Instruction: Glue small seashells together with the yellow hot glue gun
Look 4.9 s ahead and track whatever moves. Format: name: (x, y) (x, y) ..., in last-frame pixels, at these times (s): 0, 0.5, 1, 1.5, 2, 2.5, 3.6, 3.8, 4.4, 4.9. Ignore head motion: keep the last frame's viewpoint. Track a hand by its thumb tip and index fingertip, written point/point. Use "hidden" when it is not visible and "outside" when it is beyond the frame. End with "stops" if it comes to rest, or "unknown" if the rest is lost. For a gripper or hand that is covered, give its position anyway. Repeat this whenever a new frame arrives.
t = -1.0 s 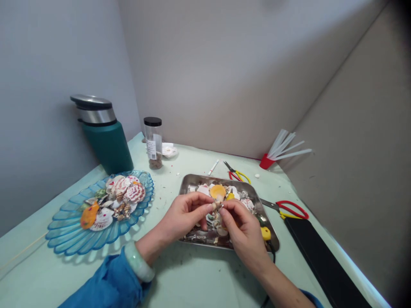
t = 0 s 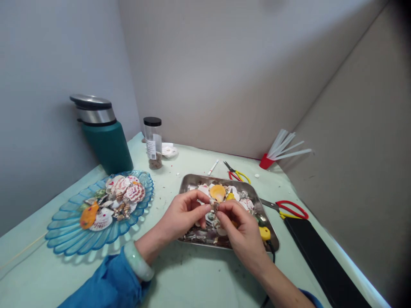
yellow hot glue gun: (263, 232) (263, 232) (263, 232) (263, 232) (263, 232) (263, 232) (263, 232) (263, 232) (235, 218) (233, 215)
small slender brown shell: (215, 206) (214, 205) (215, 205) (215, 206) (209, 201) (144, 200) (165, 218) hidden hidden hidden
left hand: (215, 207)/(210, 205) (215, 206)/(209, 205) (215, 207)/(211, 206) (215, 207)/(210, 206) (211, 205)/(207, 206) (139, 205)/(143, 204) (161, 216)/(162, 218) (192, 219)/(193, 222) (202, 223)/(198, 224) (200, 215)/(204, 215)

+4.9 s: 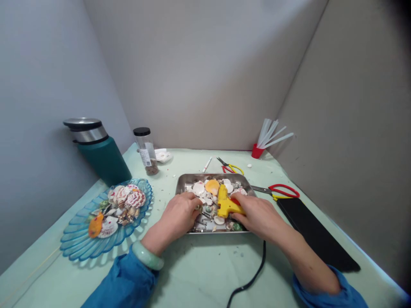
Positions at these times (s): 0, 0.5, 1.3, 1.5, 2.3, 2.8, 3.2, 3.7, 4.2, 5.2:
yellow hot glue gun: (227, 204) (235, 185) (233, 185) (232, 186) (230, 187) (230, 187) (230, 188) (229, 188) (232, 185) (229, 190)
left hand: (197, 209)/(201, 209) (206, 213)/(207, 215) (195, 211)/(202, 212) (197, 210)/(202, 209) (202, 216)/(201, 222) (199, 220)/(201, 224) (197, 211)/(200, 217) (194, 214)/(201, 217) (197, 216)/(201, 220) (220, 213)/(215, 212)
right hand: (235, 211)/(233, 202) (233, 191)/(232, 184) (225, 198)/(226, 194) (224, 199)/(224, 194) (223, 201)/(222, 194) (223, 201)/(222, 194) (223, 201)/(222, 195) (223, 201)/(222, 196) (225, 197)/(227, 198) (221, 204)/(226, 202)

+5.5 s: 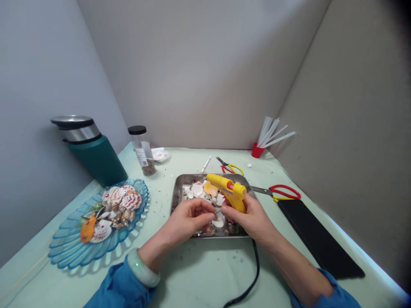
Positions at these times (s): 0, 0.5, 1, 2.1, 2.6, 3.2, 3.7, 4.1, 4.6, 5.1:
yellow hot glue gun: (231, 189) (234, 187) (240, 194) (230, 205) (230, 205) (233, 205) (232, 205) (230, 207) (231, 204) (229, 210)
small slender brown shell: (216, 212) (216, 211) (203, 197) (197, 191) stops
left hand: (220, 216)/(215, 214) (217, 215)/(217, 214) (204, 198)/(202, 201) (198, 192)/(197, 195) (193, 194)/(196, 194) (191, 194)/(196, 193) (195, 191)/(195, 194) stops
right hand: (221, 207)/(226, 203) (222, 204)/(227, 205) (227, 205)/(228, 203) (222, 212)/(231, 217) (222, 215)/(231, 219) (223, 214)/(224, 214) (223, 214)/(230, 219) (222, 213)/(231, 219) (223, 214)/(229, 217) (223, 216)/(230, 221)

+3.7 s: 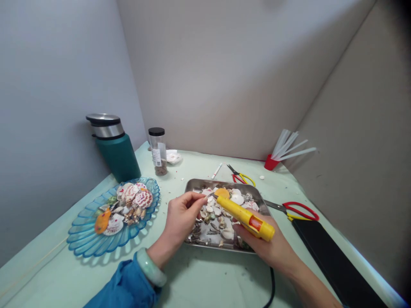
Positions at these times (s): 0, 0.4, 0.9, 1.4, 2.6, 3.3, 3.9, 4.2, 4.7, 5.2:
yellow hot glue gun: (245, 217) (242, 219) (244, 217) (242, 222) (237, 229) (237, 229) (243, 221) stops
right hand: (235, 226)/(243, 232) (234, 225)/(243, 232) (235, 225)/(240, 230) (235, 228)/(242, 234) (236, 232)/(234, 227) (238, 231)/(234, 226) (237, 228)/(240, 231) (235, 226)/(243, 234) stops

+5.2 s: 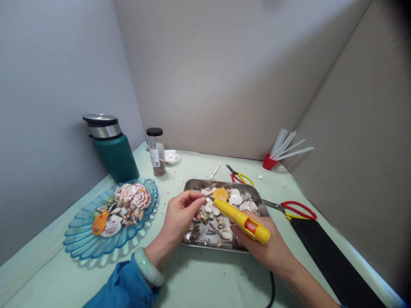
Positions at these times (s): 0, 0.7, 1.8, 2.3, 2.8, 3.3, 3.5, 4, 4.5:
yellow hot glue gun: (241, 220) (241, 221) (263, 233) stops
small slender brown shell: (207, 197) (207, 197) (200, 192) (201, 192) (209, 197) (212, 204) stops
round green and white shell: hidden hidden hidden (208, 210) (217, 206) stops
left hand: (208, 198)/(206, 199) (207, 198)/(204, 198) (200, 193)/(199, 194) (202, 194)/(201, 196) (207, 199)/(207, 199) (208, 206)/(213, 205) (208, 207)/(212, 206) (210, 208)/(214, 206) (209, 205)/(210, 210)
right hand: (234, 226)/(242, 234) (234, 227)/(242, 234) (210, 219)/(211, 219) (212, 212)/(211, 211) (216, 209)/(216, 203) (215, 209)/(217, 202) (214, 209)/(218, 203) (216, 208)/(219, 201) (216, 210)/(217, 203)

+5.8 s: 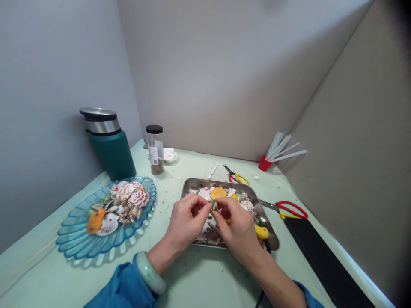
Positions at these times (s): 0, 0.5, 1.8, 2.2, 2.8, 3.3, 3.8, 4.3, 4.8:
left hand: (210, 204)/(209, 212) (214, 206)/(214, 195) (214, 207)/(215, 197) (214, 206)/(215, 197) (215, 207)/(214, 194) (215, 204)/(214, 192) (212, 200)/(214, 191) (216, 204)/(216, 195) (214, 205)/(214, 198)
right hand: (216, 210)/(215, 205) (218, 207)/(214, 197) (219, 209)/(213, 202) (218, 208)/(213, 202) (220, 207)/(214, 199) (217, 206)/(214, 199) (220, 205)/(215, 207) (218, 208)/(215, 212) (215, 211)/(212, 214)

